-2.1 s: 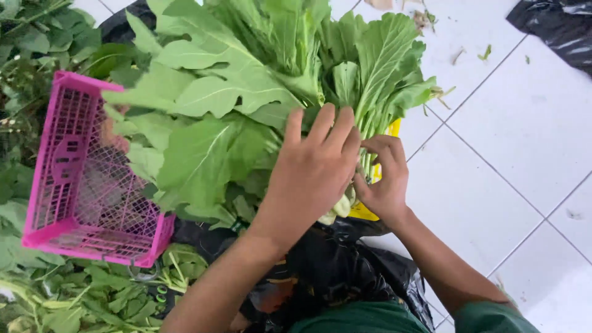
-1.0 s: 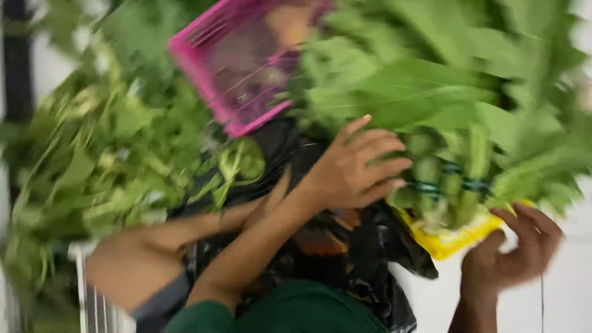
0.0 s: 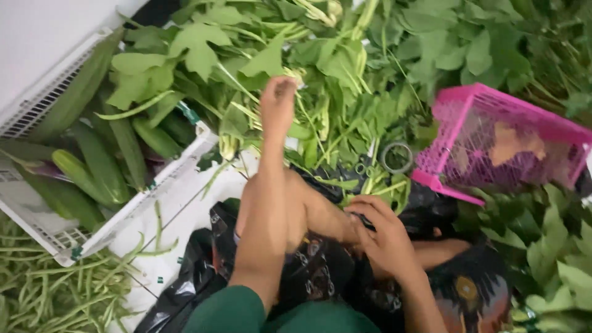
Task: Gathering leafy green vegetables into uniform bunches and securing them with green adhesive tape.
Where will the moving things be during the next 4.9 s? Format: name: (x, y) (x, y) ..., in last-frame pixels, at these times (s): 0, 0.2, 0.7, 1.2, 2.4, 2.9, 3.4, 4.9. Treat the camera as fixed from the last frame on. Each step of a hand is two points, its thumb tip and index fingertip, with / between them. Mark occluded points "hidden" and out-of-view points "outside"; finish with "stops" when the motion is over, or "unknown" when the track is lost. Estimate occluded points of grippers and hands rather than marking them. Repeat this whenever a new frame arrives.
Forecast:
long-stemmed bunch of mustard greens: hidden hidden (280, 10) (285, 18) (349, 137) (337, 156) (400, 163) (437, 160)
broad-leaved mustard green plant: hidden hidden hidden hidden hidden hidden (354, 139) (334, 126)
small thin-stemmed bunch of greens: hidden hidden hidden hidden (520, 230) (476, 238) stops
left hand: (292, 84)/(293, 82) (321, 52)/(323, 57) (308, 75)/(315, 81) (304, 76)/(310, 83) (368, 156)/(348, 144) (381, 157)/(343, 144) (409, 174)/(382, 164) (321, 133)/(314, 126)
right hand: (354, 222)/(348, 212) (335, 146)/(322, 142) (324, 40)/(314, 10) (327, 50)/(322, 20) (399, 205)/(419, 192) (377, 204)/(384, 190) (375, 210)/(381, 190) (389, 204)/(407, 188)

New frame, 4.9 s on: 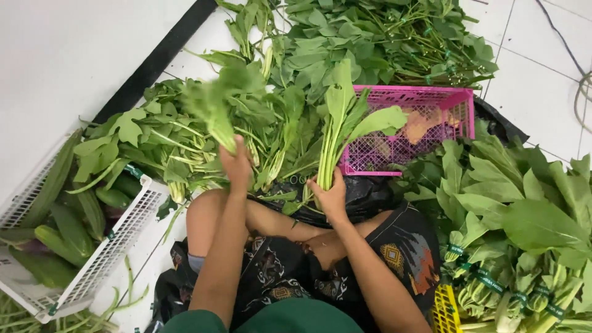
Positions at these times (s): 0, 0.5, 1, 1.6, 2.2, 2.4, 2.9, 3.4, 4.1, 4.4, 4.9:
green tape roll: (320, 160) (320, 160) (320, 160) (320, 160) (320, 160) (320, 160) (320, 160) (320, 160) (324, 169) (315, 185) (317, 181)
long-stemmed bunch of mustard greens: (335, 139) (335, 138) (333, 140) (333, 140) (318, 138) (314, 140) (291, 137) (277, 144) (283, 140) stops
broad-leaved mustard green plant: (217, 116) (188, 128) stops
slender mustard green stalk: hidden (248, 119) (248, 119) (254, 123) (246, 108) (232, 108) (239, 122) stops
small thin-stemmed bunch of greens: (282, 148) (282, 148) (284, 139) (286, 132) hidden hidden hidden hidden hidden hidden hidden
left hand: (236, 136)/(235, 135) (292, 173)/(286, 160) (292, 172)/(291, 168) (281, 172)/(263, 158) (247, 138)/(245, 136) (234, 133)/(208, 133) (300, 159)/(294, 155) (285, 155)/(270, 157) (287, 167)/(282, 159) (314, 178)/(310, 169) (319, 189)/(311, 181)
right hand: (309, 183)/(322, 168) (309, 184)/(322, 170) (310, 182)/(322, 169) (309, 182)/(321, 170) (303, 180)/(315, 168) (300, 179)/(315, 165) (309, 180)/(305, 164) (312, 194)/(317, 181) (316, 195)/(317, 184) (316, 194)/(326, 201) (333, 181)/(338, 174)

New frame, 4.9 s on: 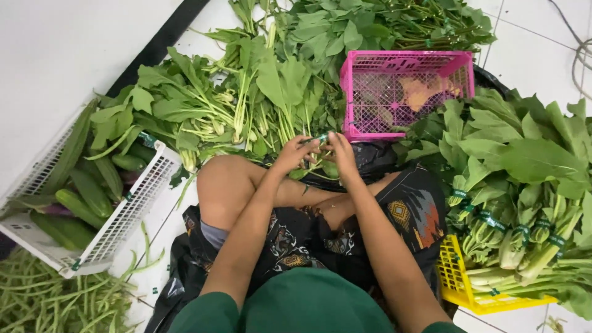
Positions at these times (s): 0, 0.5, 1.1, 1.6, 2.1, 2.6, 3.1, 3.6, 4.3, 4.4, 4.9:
green tape roll: (317, 142) (323, 141) (310, 125) (318, 128) (315, 131) (314, 133) (310, 128) (313, 127) (315, 126) (315, 126) (317, 130)
left hand: (318, 141)/(312, 140) (330, 144)/(315, 139) (287, 117)/(317, 142) (313, 117)/(314, 121) (308, 122)/(315, 128) (309, 127)/(314, 131) (301, 128)/(305, 134) (318, 136)/(324, 122) (317, 131)/(320, 128) (318, 129)/(320, 126) (314, 128)/(316, 125)
right hand: (331, 134)/(337, 134) (331, 139)/(333, 132) (321, 130)/(327, 117) (330, 122)/(329, 120) (328, 127)/(329, 123) (332, 123)/(330, 121) (331, 127)/(332, 127) (324, 132)/(325, 132) (331, 120)/(330, 130) (330, 121)/(332, 130) (311, 140)/(313, 123)

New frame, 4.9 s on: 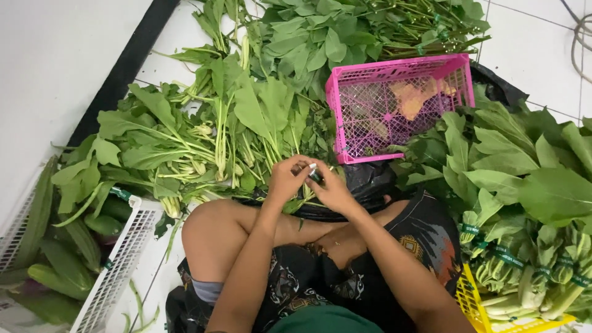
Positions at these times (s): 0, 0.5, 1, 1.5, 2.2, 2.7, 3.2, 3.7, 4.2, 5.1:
green tape roll: (312, 173) (310, 169) (302, 171) (308, 166) (316, 172) (316, 171) (305, 153) (297, 153) stops
long-stemmed bunch of mustard greens: (270, 131) (270, 131) (270, 131) (270, 131) (267, 135) (267, 132) (268, 129) (277, 128) (286, 126) (290, 126)
left hand: (308, 168)/(310, 165) (301, 160)/(303, 160) (291, 154)/(291, 155) (255, 150)/(253, 152) (284, 171)/(264, 170) (285, 163)/(272, 162) (267, 155)/(274, 156) (261, 143)/(276, 145) (288, 156)/(285, 147) (286, 156)/(287, 144)
right hand: (306, 183)/(306, 160) (307, 174)/(303, 165) (308, 169)/(306, 170) (313, 168)/(312, 169) (314, 172)/(313, 172) (313, 170)/(311, 171) (304, 156)/(302, 152) (290, 152)/(293, 154) (291, 150)/(301, 152) (286, 150)/(305, 157)

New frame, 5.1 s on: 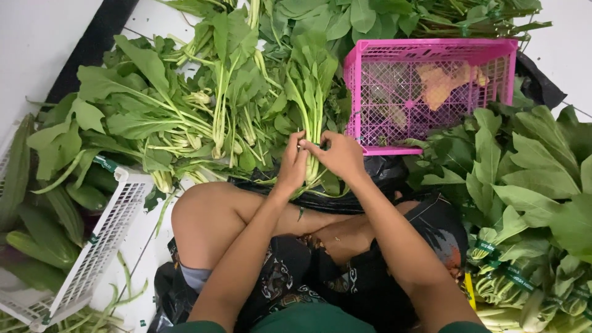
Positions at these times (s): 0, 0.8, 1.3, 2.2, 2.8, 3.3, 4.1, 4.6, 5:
green tape roll: (319, 145) (321, 147) (324, 144) (318, 147) hidden hidden (300, 146) (298, 148) (293, 146)
left hand: (303, 147)/(305, 131) (308, 138)/(302, 131) (293, 132)/(292, 127) (298, 132)/(295, 123) (307, 135)/(303, 124) (303, 134)/(313, 138) (311, 146)/(303, 139) (309, 151)/(305, 142) (307, 150)/(301, 140)
right hand: (304, 143)/(324, 151) (327, 138)/(319, 141) (328, 139)/(331, 125) (316, 146)/(316, 142) (321, 144)/(316, 144) (305, 143)/(311, 152) (316, 148)/(317, 149) (314, 150)/(318, 151) (320, 144)/(329, 144)

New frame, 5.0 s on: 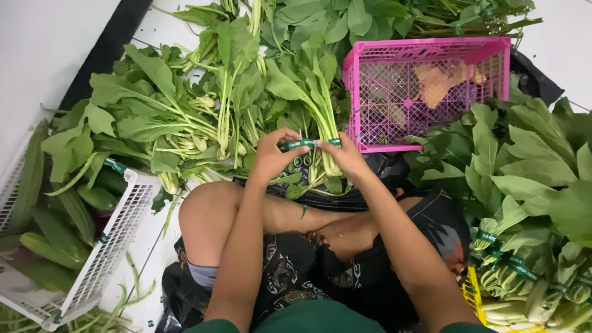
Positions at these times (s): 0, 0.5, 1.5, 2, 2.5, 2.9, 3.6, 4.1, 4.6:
green tape roll: (293, 145) (294, 144) (314, 132) (307, 127) (319, 121) (318, 123) (321, 121) (327, 119) (336, 125)
black-handled scissors: (302, 161) (302, 161) hidden hidden hidden (309, 169) (327, 144) (354, 162) (319, 165)
long-stemmed bunch of mustard greens: (319, 111) (314, 109) (305, 107) (302, 104) (287, 104) (285, 104) (289, 102) (292, 97) (298, 98)
left hand: (306, 149)/(300, 140) (309, 146)/(307, 136) (301, 142)/(315, 143) (289, 132)/(305, 141) (289, 128)/(297, 134) (292, 129)/(297, 132) (291, 131)/(297, 127) (305, 128)/(303, 127) (326, 138)/(314, 130)
right hand: (320, 143)/(329, 143) (329, 140)/(322, 142) (313, 140)/(317, 154) (318, 129)/(316, 131) (329, 137)/(328, 132) (309, 165)/(307, 155) (325, 140)/(329, 142) (371, 164)/(367, 159) (318, 178)/(321, 160)

